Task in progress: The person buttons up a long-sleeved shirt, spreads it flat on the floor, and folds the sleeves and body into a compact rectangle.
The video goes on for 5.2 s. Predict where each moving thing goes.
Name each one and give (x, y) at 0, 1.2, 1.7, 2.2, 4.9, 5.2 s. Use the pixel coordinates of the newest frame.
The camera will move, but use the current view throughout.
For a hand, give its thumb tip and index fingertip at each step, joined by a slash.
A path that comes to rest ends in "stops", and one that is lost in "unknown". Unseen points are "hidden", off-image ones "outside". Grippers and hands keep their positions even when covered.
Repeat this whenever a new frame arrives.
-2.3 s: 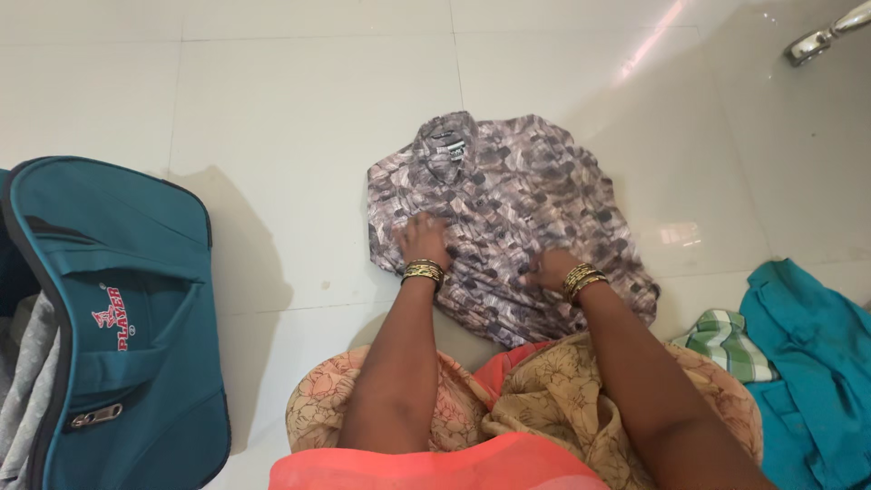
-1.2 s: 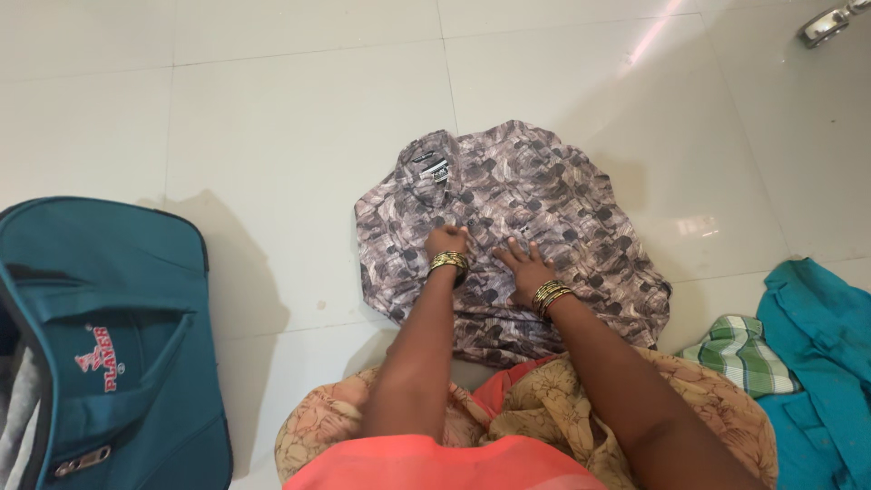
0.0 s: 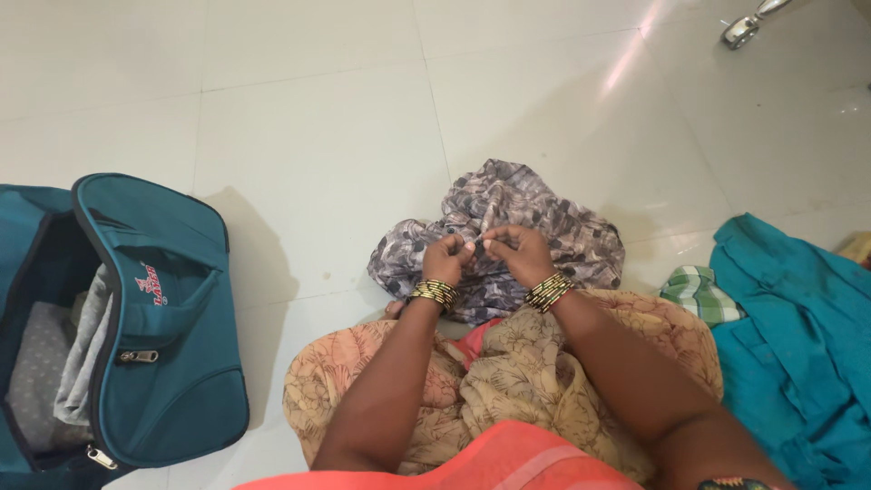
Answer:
grey patterned long-sleeved shirt: (495, 242) (491, 228) (484, 235) (477, 233) (464, 233) (457, 232)
left hand: (472, 244)/(469, 250) (472, 233)/(464, 241) (422, 198)/(423, 205) (456, 226)/(451, 228) (403, 194)/(406, 201) (404, 192)/(407, 198)
right hand: (488, 243)/(485, 238) (482, 236)/(480, 227) (493, 239)/(492, 206) (497, 226)/(493, 216) unknown

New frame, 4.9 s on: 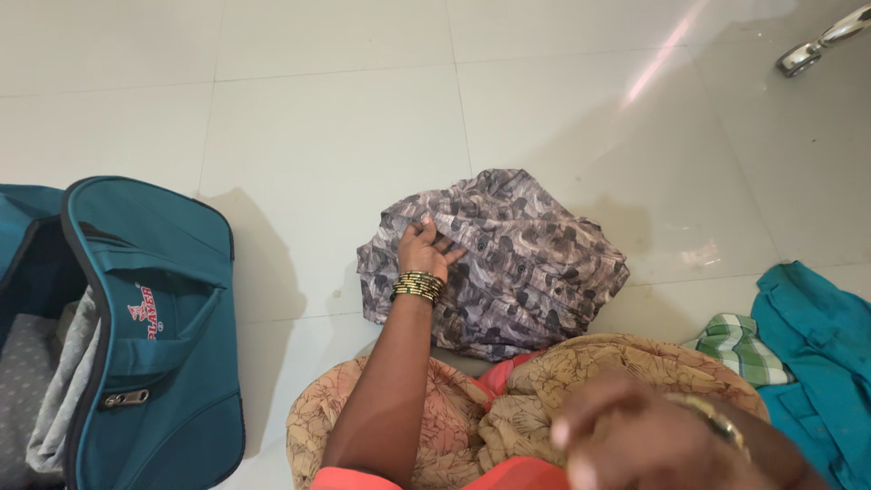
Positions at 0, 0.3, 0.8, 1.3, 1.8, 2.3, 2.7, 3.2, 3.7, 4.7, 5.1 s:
left hand: (429, 215)/(431, 222) (431, 214)/(433, 219) (446, 220)/(446, 221) (501, 260)/(495, 261) (497, 261)/(494, 267) (500, 263)/(495, 268) (500, 264)/(495, 272) (490, 254)/(485, 264) (465, 236)/(466, 239) (495, 250)/(495, 256) (502, 255)/(496, 267)

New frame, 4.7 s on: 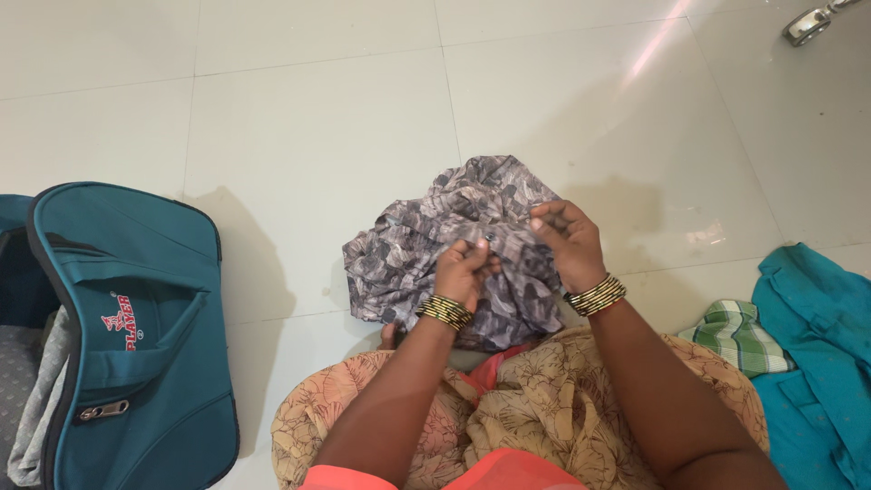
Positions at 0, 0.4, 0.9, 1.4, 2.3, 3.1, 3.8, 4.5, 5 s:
left hand: (485, 242)/(486, 248) (493, 247)/(487, 259) (500, 253)/(489, 267) (502, 254)/(490, 269) (478, 237)/(479, 241) (399, 207)/(399, 208) (492, 248)/(496, 246) (484, 243)/(481, 250) (494, 250)/(492, 258)
right hand: (533, 224)/(537, 213) (509, 248)/(509, 235) (513, 250)/(514, 224) (514, 249)/(517, 227) (519, 255)/(510, 222) (541, 219)/(538, 216) (553, 229)/(546, 223) (570, 215)/(577, 197) (512, 251)/(516, 227)

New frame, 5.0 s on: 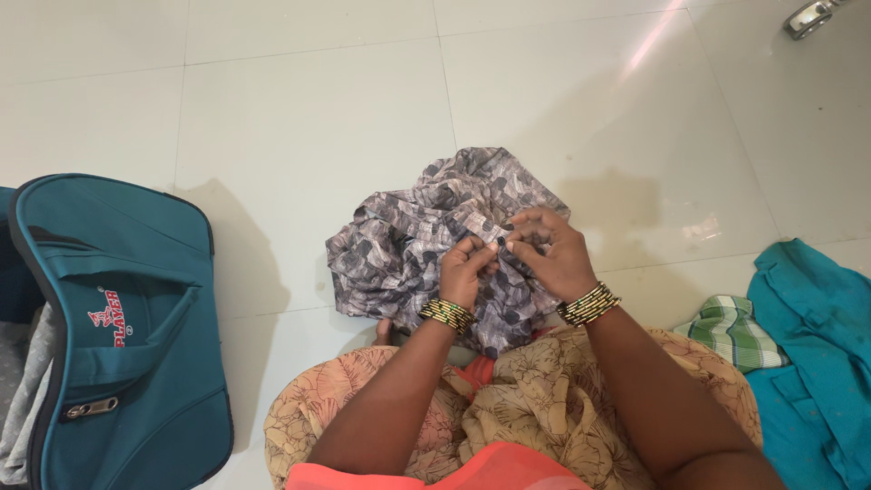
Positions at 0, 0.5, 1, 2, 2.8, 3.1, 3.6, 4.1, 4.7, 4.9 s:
left hand: (492, 245)/(490, 253) (496, 250)/(496, 256) (499, 251)/(493, 260) (446, 224)/(448, 230) (504, 256)/(501, 266) (499, 254)/(497, 265) (499, 257)/(499, 266) (503, 257)/(496, 271) (493, 248)/(490, 263) (490, 246)/(487, 259)
right hand: (510, 246)/(514, 222) (514, 247)/(518, 213) (514, 244)/(521, 214) (530, 229)/(527, 207) (542, 221)/(553, 197) (518, 248)/(519, 219) (517, 252)/(517, 216) (515, 250)/(516, 217) (514, 260)/(501, 220) (521, 259)/(511, 217)

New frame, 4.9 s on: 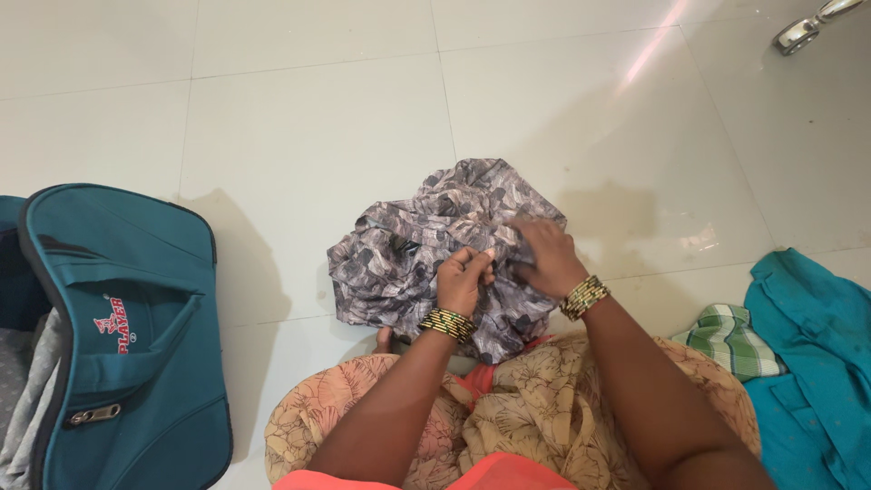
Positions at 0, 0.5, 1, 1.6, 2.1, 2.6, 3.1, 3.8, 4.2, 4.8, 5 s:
grey patterned long-sleeved shirt: (455, 255) (456, 246) (495, 235) (486, 136) (476, 258) (472, 249) (470, 253) (461, 244) (468, 255) (483, 277) (484, 275)
left hand: (489, 253)/(485, 265) (488, 311)/(467, 271) (441, 251)/(442, 238) (287, 137)/(296, 116) (497, 334)/(490, 318) (485, 310)/(488, 299) (439, 247)/(435, 246) (427, 243)/(422, 239) (439, 241)/(434, 238) (470, 285)/(469, 279) (470, 277)/(471, 271)
right hand: (520, 266)/(509, 225) (560, 222)/(558, 206) (677, 192)/(678, 185) (770, 46)/(762, 21) (686, 210)/(702, 204) (526, 292)/(512, 275) (514, 270)/(506, 268) (439, 232)/(441, 220) (449, 221)/(452, 221) (477, 279)/(479, 269) (483, 266)/(484, 263)

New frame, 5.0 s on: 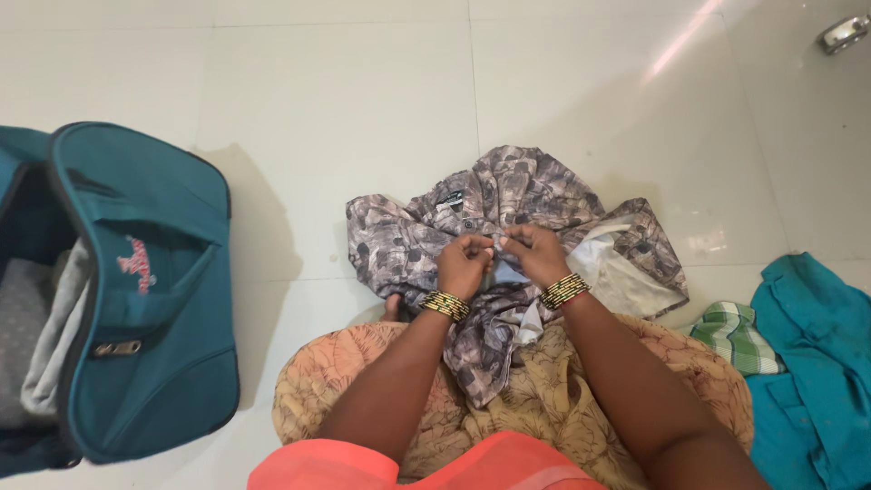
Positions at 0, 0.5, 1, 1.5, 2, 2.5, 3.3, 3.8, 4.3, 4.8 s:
left hand: (490, 252)/(490, 245) (491, 238)/(492, 231) (491, 241)/(491, 235) (492, 240)/(493, 239) (485, 241)/(480, 241) (485, 241)/(469, 228) (514, 293)/(516, 288) (467, 263)/(457, 249) (471, 241)/(469, 237) (467, 213)/(469, 232)
right hand: (503, 242)/(503, 239) (505, 236)/(503, 231) (508, 239)/(505, 237) (502, 243)/(501, 242) (490, 249)/(496, 241) (494, 244)/(496, 241) (487, 255)/(479, 233) (491, 255)/(492, 250) (488, 248)/(486, 238) (502, 232)/(493, 233)

